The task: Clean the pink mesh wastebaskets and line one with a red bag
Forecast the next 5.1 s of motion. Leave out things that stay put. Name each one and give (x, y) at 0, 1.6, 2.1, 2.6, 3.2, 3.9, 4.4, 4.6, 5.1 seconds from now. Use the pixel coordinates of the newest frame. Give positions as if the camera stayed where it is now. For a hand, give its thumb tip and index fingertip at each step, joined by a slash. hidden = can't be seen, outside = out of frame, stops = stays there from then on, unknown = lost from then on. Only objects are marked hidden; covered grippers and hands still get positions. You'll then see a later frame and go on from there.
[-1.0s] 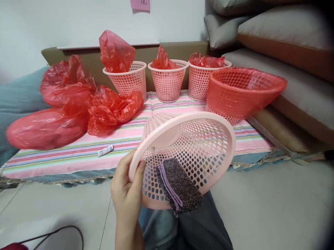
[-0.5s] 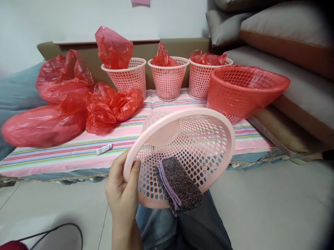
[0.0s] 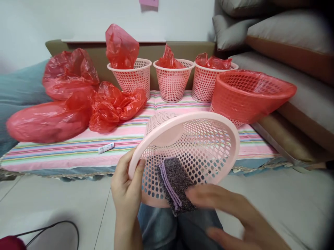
pink mesh wastebasket: (183, 154) (180, 155) (182, 155) (184, 154) (185, 154) (188, 154) (188, 154) (189, 156) (192, 155)
gray cloth with purple trim: (177, 184) (171, 184) (173, 184) (172, 182) (171, 187) (169, 188) (173, 182) (184, 165) (183, 172)
left hand: (142, 159)/(140, 149) (153, 196)/(140, 191) (160, 196)/(141, 187) (157, 195)/(145, 188) (164, 204)/(144, 191) (154, 195)/(145, 181) (153, 191)/(149, 180) (153, 191)/(150, 179) (155, 188)/(152, 174)
right hand: (198, 233)/(190, 196) (171, 195)/(163, 187) (176, 194)/(169, 189) (171, 190)/(165, 176) (163, 192)/(159, 165) (162, 181)/(162, 164) (172, 181)/(164, 167) (183, 166)/(178, 156) (178, 171)/(175, 159)

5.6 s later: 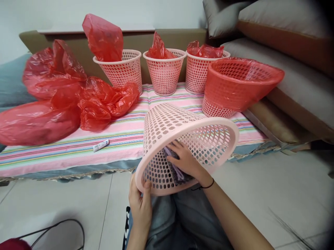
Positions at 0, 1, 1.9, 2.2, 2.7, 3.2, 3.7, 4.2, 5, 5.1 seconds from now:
pink mesh wastebasket: (184, 146) (186, 145) (182, 148) (181, 151) (172, 161) (184, 153) (193, 143) (188, 144) (184, 145) (185, 145)
gray cloth with purple trim: (177, 165) (173, 166) (172, 163) (174, 182) (169, 187) (174, 141) (176, 148) (179, 149) (168, 143) (163, 148)
left hand: (147, 180)/(143, 169) (147, 178)/(142, 168) (151, 179)/(139, 168) (148, 183)/(132, 171) (127, 196)/(117, 183) (146, 163)/(141, 149) (168, 172)/(157, 160) (154, 172)/(144, 162) (144, 168)/(128, 160) (144, 168)/(128, 161)
right hand: (169, 157)/(165, 145) (168, 156)/(164, 159) (167, 165)/(162, 152) (172, 189)/(162, 171) (162, 200)/(157, 176) (171, 141)/(168, 130) (163, 141)/(162, 136) (161, 142)/(162, 138) (160, 132)/(155, 127) (156, 137)/(153, 130)

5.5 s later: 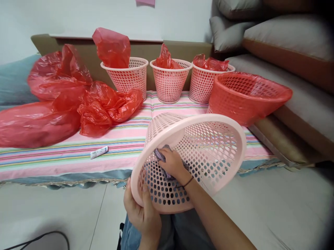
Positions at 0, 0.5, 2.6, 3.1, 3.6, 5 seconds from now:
pink mesh wastebasket: (187, 160) (187, 155) (184, 166) (189, 160) hidden (197, 162)
gray cloth with purple trim: (167, 162) (184, 200) hidden (183, 198) (181, 155) (187, 160)
left hand: (145, 185)/(131, 176) (142, 173)/(130, 161) (138, 190)/(129, 177) (140, 174)/(127, 163) unknown
right hand: (160, 160)/(157, 150) (186, 202)/(167, 179) unknown

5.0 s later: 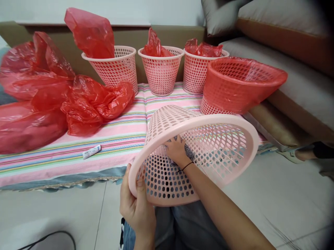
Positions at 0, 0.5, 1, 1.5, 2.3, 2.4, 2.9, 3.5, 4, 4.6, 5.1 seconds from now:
pink mesh wastebasket: (191, 154) (187, 154) (185, 154) (187, 154) (185, 154) (186, 153) (184, 152) (186, 154) (183, 154) (188, 158) (189, 162)
gray cloth with purple trim: (183, 153) (181, 148) (180, 148) (180, 148) (180, 148) (180, 148) (180, 148) (180, 148) (179, 148) (172, 148) (171, 183)
left hand: (139, 176)/(129, 167) (137, 176)/(129, 166) (136, 175)/(128, 166) (137, 176)/(132, 167) (136, 175)/(129, 167) (136, 175)/(129, 167) (135, 175)/(129, 168) (136, 175)/(128, 167) (134, 175)/(127, 167) (137, 179)/(133, 171) (137, 184)/(131, 173)
right hand: (167, 147)/(161, 144) (168, 147)/(162, 144) (166, 146)/(161, 142) (167, 146)/(161, 143) (166, 145)/(161, 143) (166, 145)/(161, 143) (165, 145)/(160, 144) (166, 146)/(161, 142) (165, 146)/(160, 143) (167, 148)/(168, 138) (172, 183)/(163, 166)

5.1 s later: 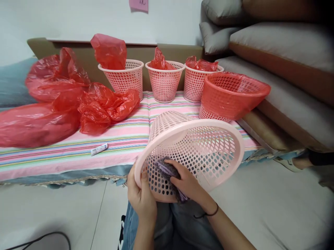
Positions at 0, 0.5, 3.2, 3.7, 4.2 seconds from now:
pink mesh wastebasket: (187, 156) (189, 154) (191, 157) (191, 159) (198, 145)
gray cloth with purple trim: (171, 176) hidden hidden hidden (181, 148)
left hand: (143, 170)/(138, 163) (149, 173)/(145, 163) (161, 181)/(157, 159) (165, 188)/(149, 164) (161, 162)/(146, 152)

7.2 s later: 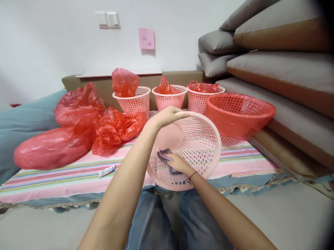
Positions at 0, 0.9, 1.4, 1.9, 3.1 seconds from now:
pink mesh wastebasket: (183, 150) (192, 171) (194, 169) (195, 168) hidden
gray cloth with purple trim: (169, 160) (173, 163) (198, 203) hidden (169, 147)
left hand: (191, 117)/(183, 123) (192, 127)/(183, 130) (203, 113)/(188, 125) (203, 110)/(189, 123) unknown
right hand: (167, 161)/(160, 154) (169, 161)/(163, 159) (202, 203)/(176, 199) unknown

